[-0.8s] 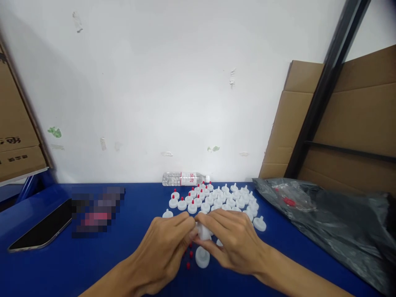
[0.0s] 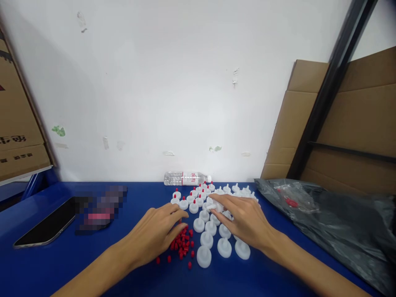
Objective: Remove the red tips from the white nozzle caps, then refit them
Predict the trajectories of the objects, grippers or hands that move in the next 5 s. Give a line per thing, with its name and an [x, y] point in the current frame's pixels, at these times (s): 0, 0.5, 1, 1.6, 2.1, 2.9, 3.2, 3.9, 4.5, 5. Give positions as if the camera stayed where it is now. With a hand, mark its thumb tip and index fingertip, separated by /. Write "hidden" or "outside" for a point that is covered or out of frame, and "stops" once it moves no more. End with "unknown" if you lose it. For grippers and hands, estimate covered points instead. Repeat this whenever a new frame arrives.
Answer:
white nozzle cap: hidden [207, 229] [159, 199] hidden hidden [155, 204] stops
white nozzle cap: [194, 208] [194, 208] [194, 208] [193, 207] [193, 206] [190, 212] [188, 216] stops
white nozzle cap: hidden hidden hidden hidden hidden hidden [196, 202] [201, 207] [187, 212] [203, 195]
small red tip: [194, 201] [194, 201] [194, 201] [189, 200] [185, 200] [177, 226] hidden hidden hidden hidden
small red tip: hidden hidden hidden hidden hidden hidden hidden hidden [181, 204] [176, 216]
left hand: [184, 223]/[189, 220] [199, 233]/[207, 230] [157, 195]/[159, 198] [166, 199]/[168, 201] [182, 213]/[183, 207] [178, 226]/[176, 231] [176, 216]/[174, 224] [181, 213]/[181, 212] [185, 209]/[175, 227] [178, 215]/[175, 223]
right hand: [215, 209]/[210, 196] [202, 235]/[198, 218] [204, 220]/[197, 210] [189, 211]/[202, 222] [191, 214]/[187, 207] [190, 211]/[188, 215] [196, 199]/[195, 203] [193, 209]/[194, 207] [186, 223]/[192, 225] [199, 198]/[200, 195]

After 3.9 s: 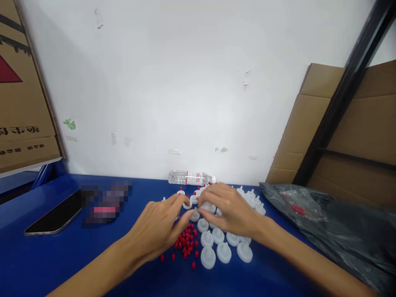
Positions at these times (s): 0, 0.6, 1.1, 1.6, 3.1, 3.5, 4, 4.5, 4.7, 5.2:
white nozzle cap: [208, 207] [194, 211] [209, 196] hidden hidden hidden hidden hidden hidden hidden
white nozzle cap: hidden hidden hidden hidden hidden hidden [211, 191] [198, 219] [196, 201] [212, 190]
small red tip: hidden [188, 203] [182, 214] hidden hidden hidden hidden hidden hidden hidden
left hand: [188, 211]/[188, 211] [193, 208]/[182, 226] [185, 214]/[181, 221] [181, 224]/[190, 225] [185, 206]/[176, 218] [185, 220]/[185, 228] [185, 216]/[185, 222] [190, 216]/[187, 222] [187, 202]/[178, 222] [187, 221]/[186, 227]
right hand: [201, 209]/[201, 207] [193, 222]/[199, 224] [205, 198]/[205, 195] unknown

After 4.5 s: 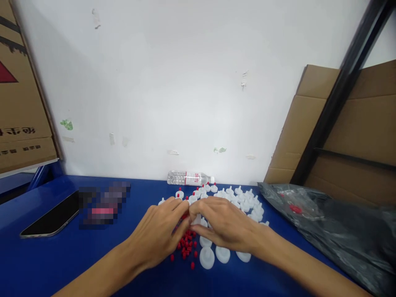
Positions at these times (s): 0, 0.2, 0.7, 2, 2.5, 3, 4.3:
white nozzle cap: [197, 219] [195, 201] [211, 190] hidden hidden hidden hidden
white nozzle cap: hidden hidden hidden [194, 213] [219, 176] [215, 188] hidden
left hand: [189, 216]/[186, 222] [186, 202]/[177, 222] [186, 221]/[185, 227] [188, 208]/[183, 222] [187, 214]/[179, 225] [187, 219]/[186, 228] [184, 201]/[182, 218]
right hand: [193, 225]/[190, 221] [203, 205]/[197, 210] [213, 187]/[212, 194] [192, 224]/[187, 217] [218, 173]/[215, 171] [213, 188]/[212, 182] [190, 211]/[181, 205]

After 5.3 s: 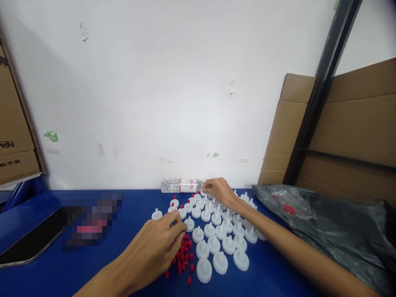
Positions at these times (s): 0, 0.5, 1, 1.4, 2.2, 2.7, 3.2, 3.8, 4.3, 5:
white nozzle cap: hidden hidden hidden [199, 195] [192, 203] [200, 198] hidden hidden hidden hidden
white nozzle cap: hidden hidden hidden hidden hidden hidden hidden [190, 212] [200, 186] hidden
small red tip: hidden hidden hidden hidden hidden hidden hidden [179, 215] [171, 209] hidden
left hand: [180, 232]/[187, 236] [180, 231]/[186, 236] [179, 230]/[185, 235] [179, 230]/[186, 223] [168, 197]/[154, 222] [182, 229]/[186, 231] [174, 213]/[178, 222] [181, 217]/[177, 231] [171, 201]/[157, 223] [181, 233]/[185, 234]
right hand: [202, 192]/[201, 186] [204, 195]/[202, 188] [203, 187]/[206, 192] [196, 193]/[200, 198] [191, 203]/[190, 212] [197, 196]/[196, 198] [190, 202]/[187, 202] [185, 226]/[185, 215] [200, 186]/[201, 194] [192, 196]/[201, 206]

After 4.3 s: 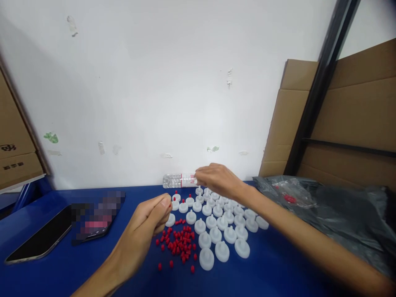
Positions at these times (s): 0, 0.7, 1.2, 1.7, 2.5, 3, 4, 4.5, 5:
white nozzle cap: hidden hidden hidden hidden [183, 206] [195, 181] hidden hidden hidden
left hand: [170, 196]/[157, 218] [182, 226]/[187, 226] [177, 218]/[182, 222] [175, 212]/[181, 213] [176, 208]/[176, 211] [174, 201]/[165, 224] [176, 220]/[179, 222] [172, 211]/[177, 213] [166, 201]/[170, 204]
right hand: [199, 180]/[201, 188] [192, 190]/[201, 200] [191, 191]/[200, 200] unknown

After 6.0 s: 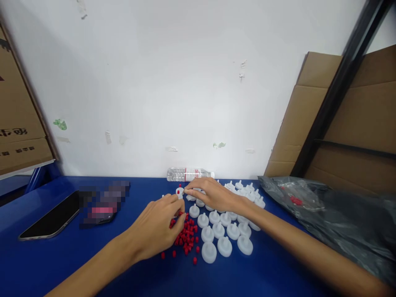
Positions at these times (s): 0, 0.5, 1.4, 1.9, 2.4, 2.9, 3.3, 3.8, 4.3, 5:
white nozzle cap: [191, 197] [185, 204] stops
white nozzle cap: [179, 196] [179, 196] [176, 197] [179, 197] [176, 193] [172, 201] stops
white nozzle cap: [180, 191] [180, 191] hidden hidden hidden hidden [178, 192] [187, 186] [180, 195] [180, 195]
small red tip: [180, 186] [180, 186] hidden hidden hidden hidden [168, 187] hidden hidden hidden
left hand: [181, 211]/[178, 220] [173, 197]/[175, 203] [166, 189]/[168, 194] [173, 191]/[173, 201] [181, 217]/[175, 224] [167, 192]/[166, 201] [169, 190]/[169, 192] [171, 196]/[159, 217] [186, 225]/[181, 228] [172, 195]/[168, 173]
right hand: [188, 193]/[187, 197] [185, 198]/[195, 208] [175, 196]/[180, 202] [181, 199]/[185, 197] [175, 190]/[179, 198] [173, 192]/[183, 200] [177, 197]/[180, 192] [182, 187]/[188, 190] [178, 189]/[182, 194] [259, 169]/[246, 161]

